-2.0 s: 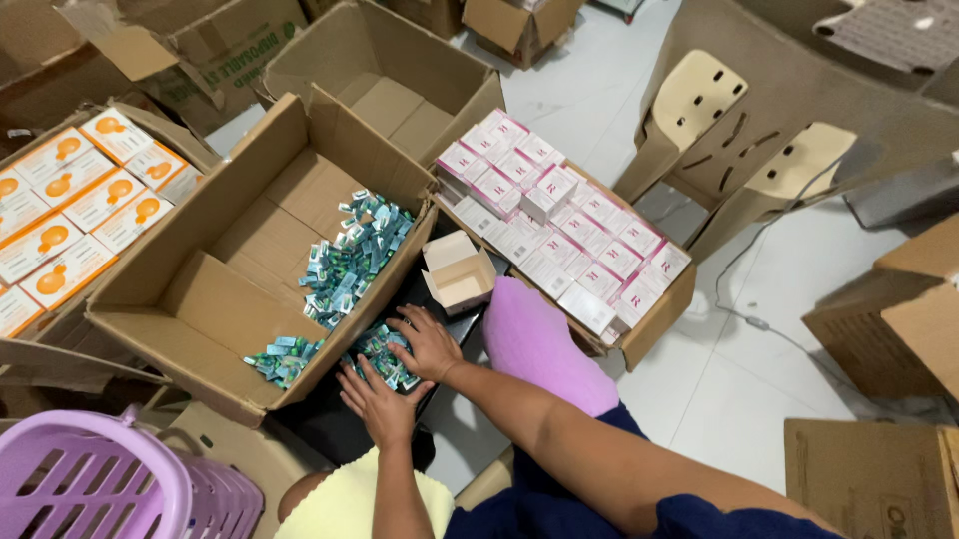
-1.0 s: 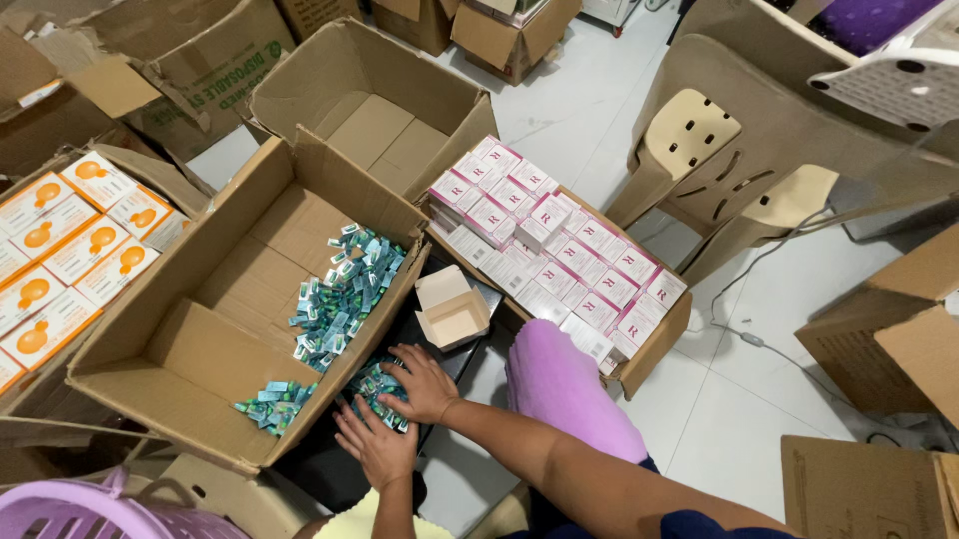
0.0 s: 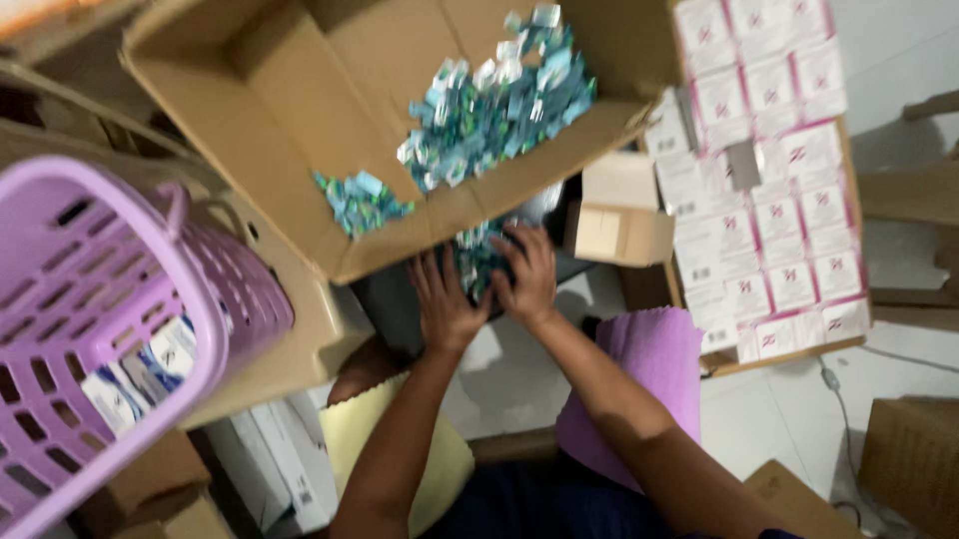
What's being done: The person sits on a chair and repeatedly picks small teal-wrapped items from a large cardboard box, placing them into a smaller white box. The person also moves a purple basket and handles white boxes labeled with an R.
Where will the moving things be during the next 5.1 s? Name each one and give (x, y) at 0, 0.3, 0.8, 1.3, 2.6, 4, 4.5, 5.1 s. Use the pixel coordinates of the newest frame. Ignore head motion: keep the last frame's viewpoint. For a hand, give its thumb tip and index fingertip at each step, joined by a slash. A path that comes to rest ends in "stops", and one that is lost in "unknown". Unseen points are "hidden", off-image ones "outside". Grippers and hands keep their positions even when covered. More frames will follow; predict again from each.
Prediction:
small pile of teal packets: (478, 258) (466, 227) (463, 226) (482, 239) stops
left hand: (492, 284)/(446, 245) (478, 251)/(439, 220) (468, 247)/(432, 216) (454, 231)/(416, 209) (472, 258)/(437, 231) (453, 261)/(432, 243) (458, 246)/(447, 235) (486, 300)/(486, 290)
right hand: (491, 272)/(498, 240) (488, 237)/(490, 214) (488, 242)/(487, 213) (487, 370)/(490, 361) (522, 355)/(514, 353) (472, 158)/(489, 103) (497, 163)/(490, 123) (517, 149)/(519, 142)

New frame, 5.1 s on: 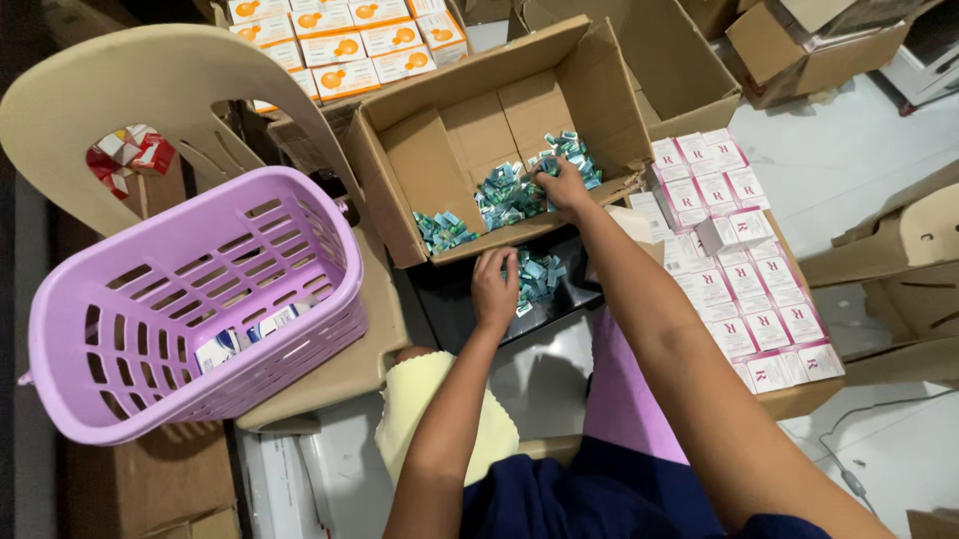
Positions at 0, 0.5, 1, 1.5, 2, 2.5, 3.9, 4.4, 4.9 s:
small pile of teal packets: (538, 279) (520, 267) (522, 260) (538, 270) (545, 266) (547, 265) (547, 280) stops
left hand: (512, 254)/(512, 250) (501, 267)/(490, 254) (506, 272)/(488, 258) (498, 274)/(492, 261) (501, 275)/(490, 264) (502, 274)/(490, 260) (488, 209)/(471, 188) (491, 235)/(477, 209) (494, 208)/(492, 203)
right hand: (532, 174)/(533, 169) (532, 240)/(531, 233) (520, 278)/(521, 260) (516, 285)/(514, 273) (504, 283)/(512, 273) (505, 285)/(509, 270) (508, 205)/(515, 188) (507, 236)/(499, 205) (514, 186)/(512, 184)

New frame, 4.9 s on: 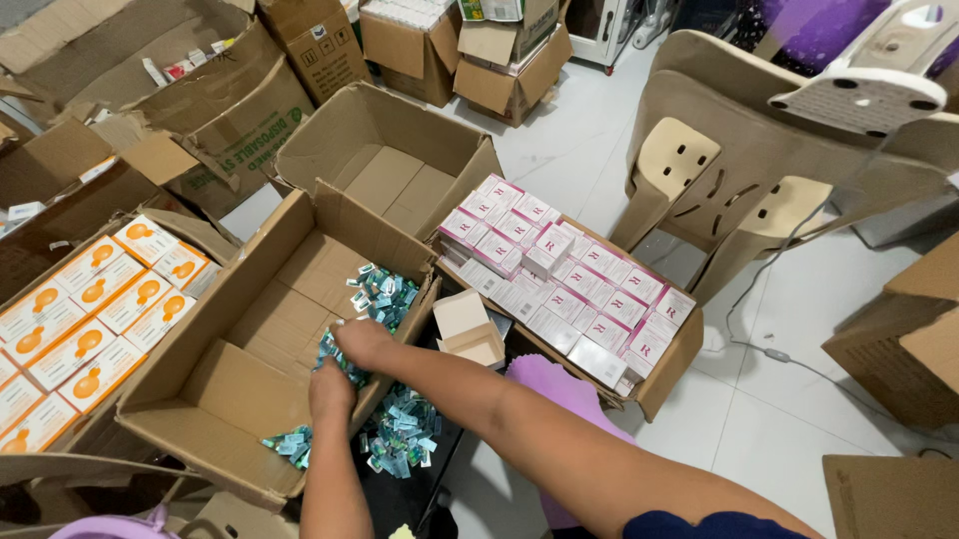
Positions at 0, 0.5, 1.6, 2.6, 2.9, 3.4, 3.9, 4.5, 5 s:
small open white box: (469, 331) (469, 331) (469, 331) (468, 288) (450, 280) (450, 289) stops
small pile of teal packets: (400, 431) (400, 431) (386, 401) (401, 378) (401, 378) (392, 384) (408, 394) (352, 411) (352, 411)
left hand: (337, 365)/(333, 361) (320, 365)/(306, 360) (376, 396)/(358, 380) (374, 393)/(358, 379) (380, 390)/(359, 377) (405, 401)/(402, 390) (393, 406)/(392, 393) (379, 399)/(374, 393) (420, 330)/(413, 319)
right hand: (338, 340)/(337, 337) (353, 331)/(353, 329) (392, 372)/(381, 357) (442, 336)/(447, 330) (410, 331)/(408, 321) (413, 366)/(402, 361) (420, 368)/(408, 357) (421, 324)/(418, 321) (436, 298)/(433, 290)

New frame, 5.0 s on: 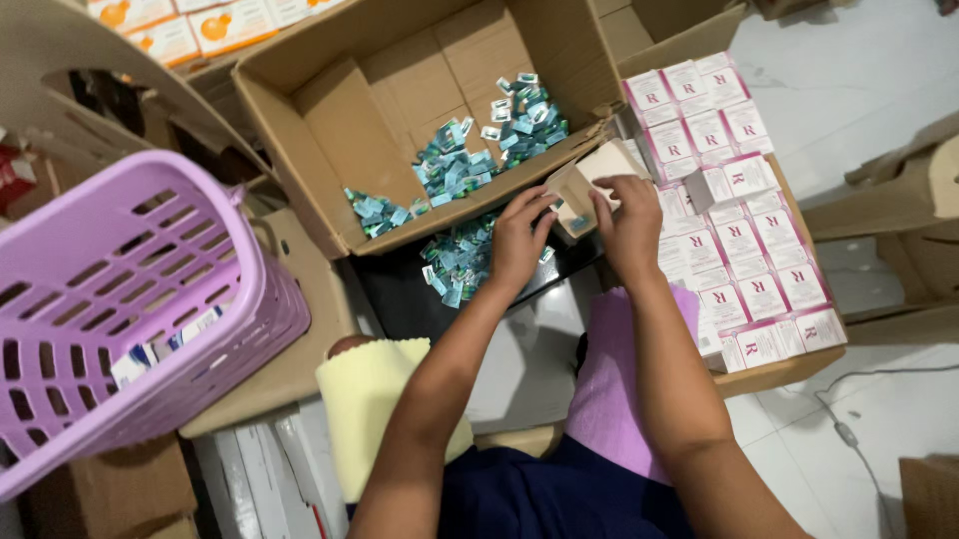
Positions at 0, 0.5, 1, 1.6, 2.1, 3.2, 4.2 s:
left hand: (553, 216)/(553, 200) (469, 275)/(469, 266) (487, 292)/(485, 270) (481, 278)/(481, 273) (543, 201)/(542, 185) (493, 285)/(494, 282) (491, 269)/(489, 256)
right hand: (593, 194)/(597, 183) (523, 269)/(514, 260) (517, 249)/(515, 240) (537, 234)/(534, 225) (517, 261)/(513, 253) (512, 263)/(510, 260) (549, 240)/(541, 231)

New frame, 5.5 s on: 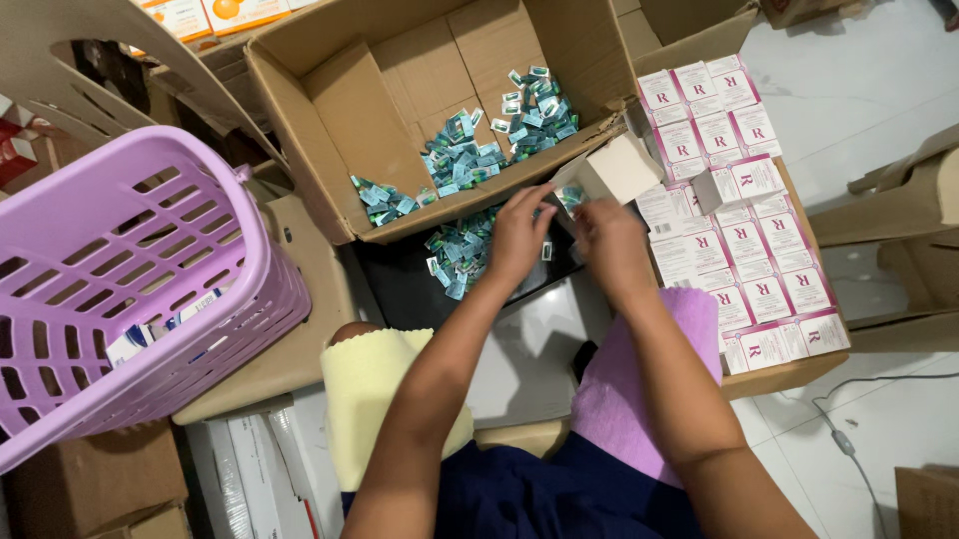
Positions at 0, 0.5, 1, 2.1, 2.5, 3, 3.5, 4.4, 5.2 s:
left hand: (550, 211)/(550, 191) (518, 255)/(522, 245) (534, 246)/(534, 240) (488, 282)/(491, 280) (518, 260)/(510, 251) (518, 245)/(516, 231) (480, 291)/(479, 285) (501, 284)/(499, 276) (550, 222)/(546, 212)
right hand: (580, 221)/(579, 215) (542, 250)/(538, 244) (601, 196)/(603, 188) (527, 251)/(524, 247) (608, 194)/(612, 179) (567, 230)/(560, 217) (516, 263)/(513, 260) (522, 268)/(517, 261) (610, 185)/(618, 174)

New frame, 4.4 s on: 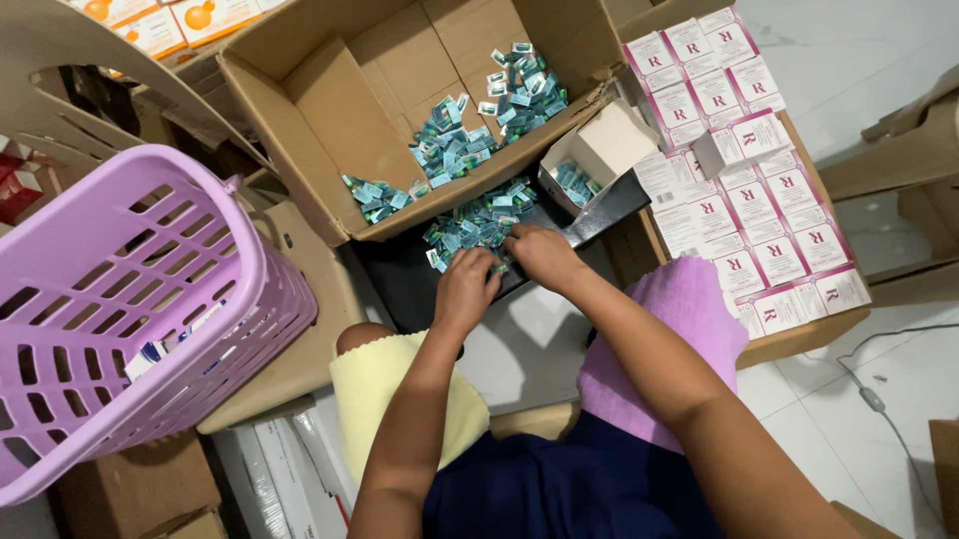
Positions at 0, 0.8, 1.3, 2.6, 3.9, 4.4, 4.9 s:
left hand: (498, 273)/(496, 265) (542, 206)/(537, 197) (470, 274)/(470, 266) (489, 246)/(480, 235) (463, 261)/(458, 253) (553, 194)/(548, 180) (460, 274)/(457, 266)
right hand: (519, 254)/(513, 248) (599, 164)/(606, 151) (516, 248)/(516, 241) (594, 178)/(598, 161) (499, 242)/(496, 236) (608, 165)/(610, 158) (503, 259)/(495, 254)

